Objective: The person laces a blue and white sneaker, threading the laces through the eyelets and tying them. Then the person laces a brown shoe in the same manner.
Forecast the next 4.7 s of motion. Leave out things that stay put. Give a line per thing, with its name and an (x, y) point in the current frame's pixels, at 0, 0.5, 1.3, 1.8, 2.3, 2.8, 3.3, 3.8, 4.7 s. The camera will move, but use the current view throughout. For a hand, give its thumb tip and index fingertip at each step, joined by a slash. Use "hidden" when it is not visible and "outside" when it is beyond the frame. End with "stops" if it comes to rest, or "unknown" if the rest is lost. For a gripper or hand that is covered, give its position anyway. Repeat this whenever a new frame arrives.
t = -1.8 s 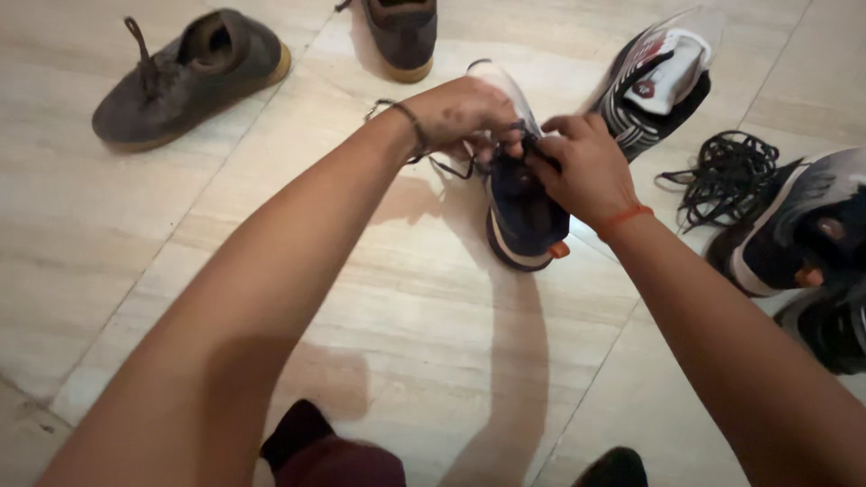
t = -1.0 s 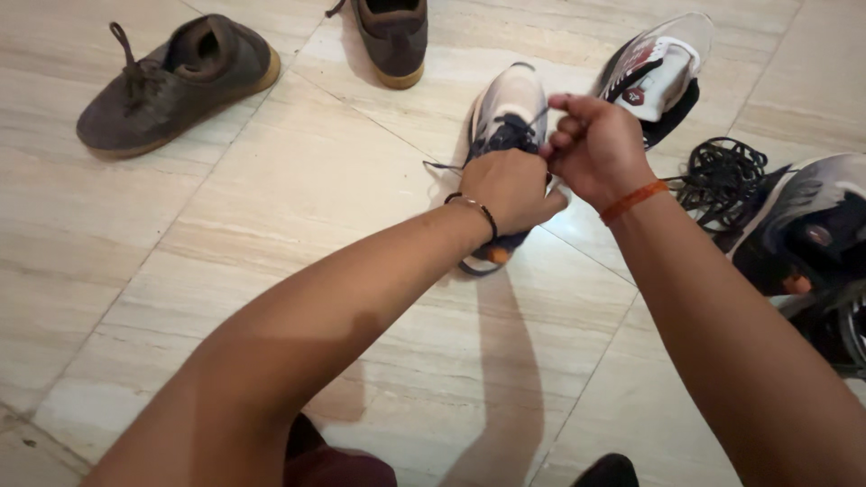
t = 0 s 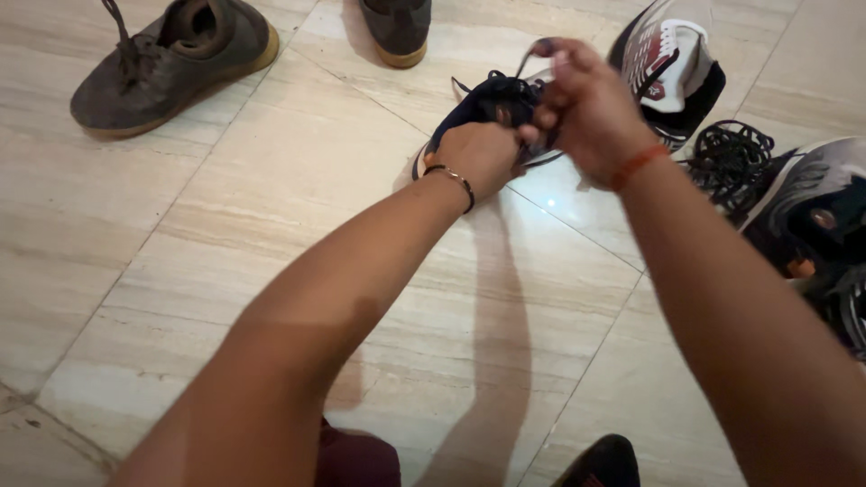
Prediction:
navy and white sneaker: (503, 122) (513, 149) (511, 173) (513, 175) (495, 170) (503, 135) (508, 145) (468, 139) (509, 151)
navy shoelace: (528, 65) (586, 76) (528, 150) (524, 155) (510, 133) (562, 128) (532, 93) (558, 93) (543, 139)
left hand: (518, 174)/(507, 161) (472, 181)/(477, 182) (470, 117)/(486, 115) (485, 118)/(489, 114) (483, 127)/(490, 118) (496, 102)/(486, 98) (514, 99)/(507, 103) (445, 84)/(441, 85) (482, 143)/(479, 142)
right hand: (562, 51)/(547, 65) (658, 53)/(644, 49) (574, 153)/(570, 148) (528, 149)/(528, 133) (517, 135)/(529, 134) (598, 125)/(613, 128) (546, 103)/(556, 91) (655, 41)/(656, 65) (551, 136)/(545, 137)

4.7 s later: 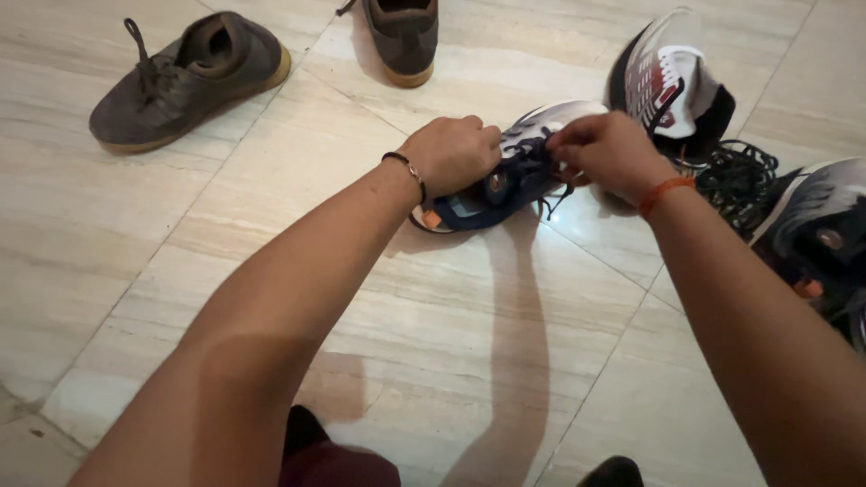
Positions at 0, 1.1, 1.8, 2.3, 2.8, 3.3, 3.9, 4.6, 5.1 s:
navy and white sneaker: (510, 168) (508, 169) (513, 171) (504, 165) (506, 150) (505, 151) (509, 159) (517, 158) (519, 167)
navy shoelace: (544, 156) (529, 143) (548, 155) (566, 126) (522, 123) (533, 125) (537, 120) (550, 115) (540, 158)
left hand: (483, 160)/(481, 159) (486, 144)/(481, 138) (521, 131)/(519, 127) (529, 139)/(525, 109) (484, 50)/(477, 76) (488, 154)/(476, 135) (492, 140)/(496, 137) (500, 141)/(508, 136) (508, 141)/(512, 137)
right hand: (551, 153)/(545, 153) (548, 180)/(547, 156) (566, 184)/(565, 155) (606, 100)/(608, 118) (636, 113)/(638, 131) (548, 101)/(540, 94) (551, 123)/(548, 117) (587, 112)/(580, 112) (549, 146)/(540, 133)

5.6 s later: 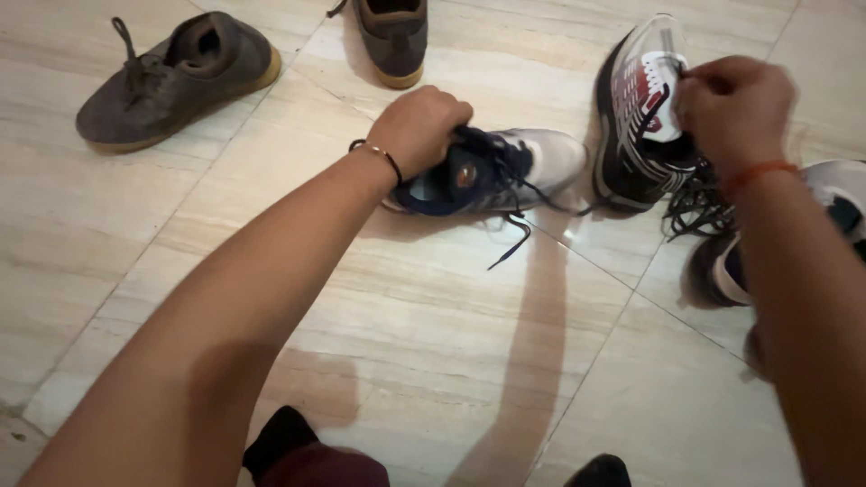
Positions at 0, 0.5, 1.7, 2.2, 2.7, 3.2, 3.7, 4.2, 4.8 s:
navy and white sneaker: (487, 170) (479, 174) (473, 169) (485, 163) (488, 188) (497, 168) (493, 181) (488, 172) (484, 171)
navy shoelace: (517, 176) (502, 156) (478, 139) (496, 119) (502, 141) (530, 158) (513, 177) (518, 182) (503, 181)
left hand: (449, 131)/(458, 127) (450, 124)/(461, 116) (462, 173)/(463, 168) (479, 139)/(481, 131) (494, 154)/(492, 156) (475, 161)/(496, 155) (474, 174)/(474, 150) (469, 195)/(474, 195) (468, 179)/(476, 163)
right hand: (690, 85)/(690, 75) (505, 182)/(513, 168) (477, 182)/(480, 164) (500, 136)/(518, 129) (520, 161)/(516, 157) (532, 164)/(533, 157) (527, 175)/(518, 160) (526, 194)/(526, 175) (501, 191)/(503, 172)

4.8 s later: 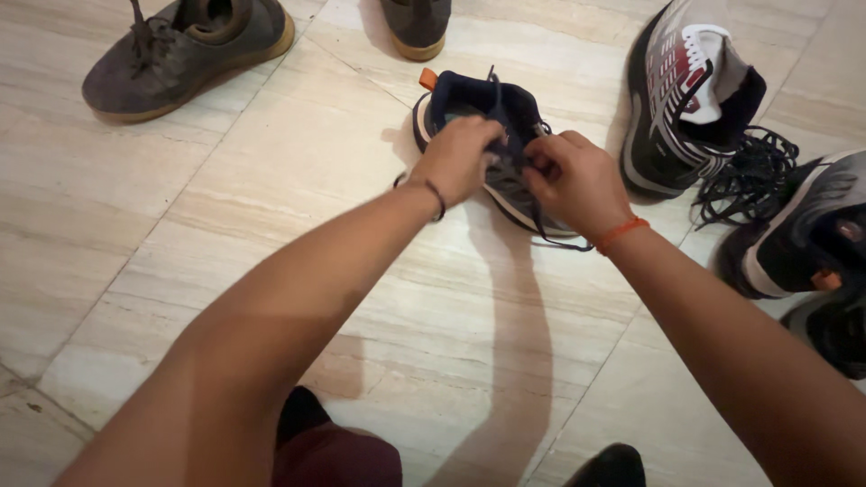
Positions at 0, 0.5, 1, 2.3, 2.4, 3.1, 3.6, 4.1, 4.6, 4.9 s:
navy and white sneaker: (505, 152) (508, 142) (523, 131) (509, 114) (512, 109) (525, 148) (520, 153) (528, 157) (531, 151) (530, 140)
navy shoelace: (528, 162) (527, 138) (557, 125) (543, 118) (565, 92) (589, 86) (553, 112) (566, 124) (576, 146) (563, 135)
left hand: (488, 160)/(497, 143) (508, 127)/(517, 116) (521, 102)/(520, 90) (503, 75)/(494, 61) (508, 81)/(504, 69) (519, 151)/(515, 151) (507, 122)/(522, 114) (511, 120)/(525, 117) (504, 123)/(510, 113) (510, 117)/(510, 104)
right hand: (525, 174)/(527, 154) (529, 149)/(528, 138) (567, 120)/(582, 115) (566, 124)/(570, 131) (620, 91)/(615, 111) (701, 22)/outside (559, 112)/(547, 99) (587, 154)/(571, 119) (610, 178)/(603, 191) (538, 275)/(500, 228)

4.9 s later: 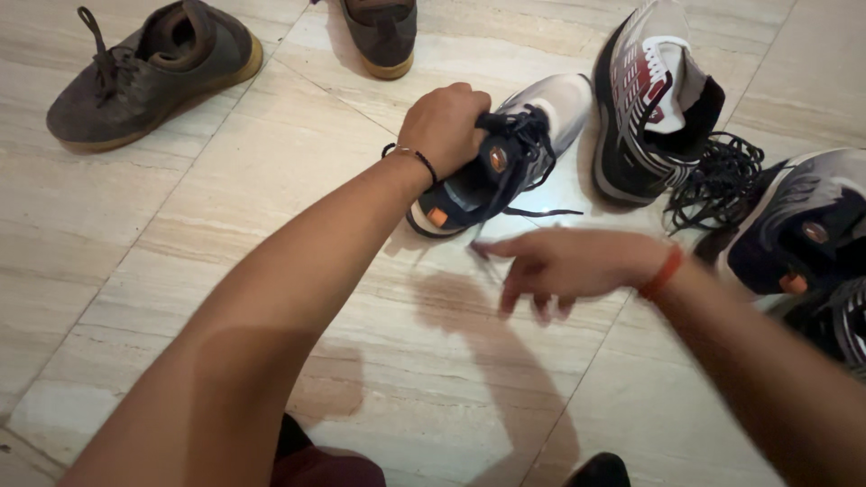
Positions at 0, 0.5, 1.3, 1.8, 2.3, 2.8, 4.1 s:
navy shoelace: (533, 149) (532, 128) (563, 99) (525, 108) (519, 134) stops
left hand: (480, 132)/(480, 120) (492, 134)/(495, 120) (493, 126)/(489, 111) (506, 93)/(500, 105) (516, 89)/(518, 87) (507, 141)/(511, 144) (484, 139)/(493, 135)
right hand: (510, 291)/(473, 243) (541, 142)/(539, 116) (672, 12)/(662, 36) (508, 175)/(544, 152) (535, 183)/(529, 177) (539, 182)/(533, 177) (531, 185)/(522, 162)

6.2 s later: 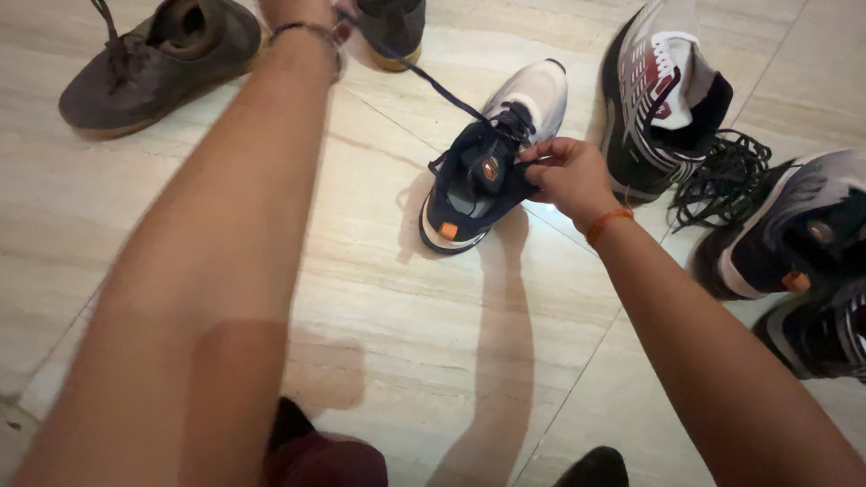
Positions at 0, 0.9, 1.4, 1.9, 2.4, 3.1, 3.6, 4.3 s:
navy shoelace: (453, 99) (518, 137) (536, 134) (559, 97) (613, 104) (542, 133) (469, 117) (508, 124)
left hand: outside (548, 154)/(516, 132) (618, 84)/(581, 119) outside/(566, 16) (458, 146)/(460, 134) (458, 152)/(454, 144) (462, 155)/(450, 148) (492, 148)/(507, 138)
right hand: (529, 174)/(523, 161) (528, 160)/(539, 145) (522, 154)/(539, 141) (597, 42)/(572, 74) outside/(826, 31) (563, 142)/(566, 153) (447, 35)/(458, 57) (526, 151)/(527, 135)

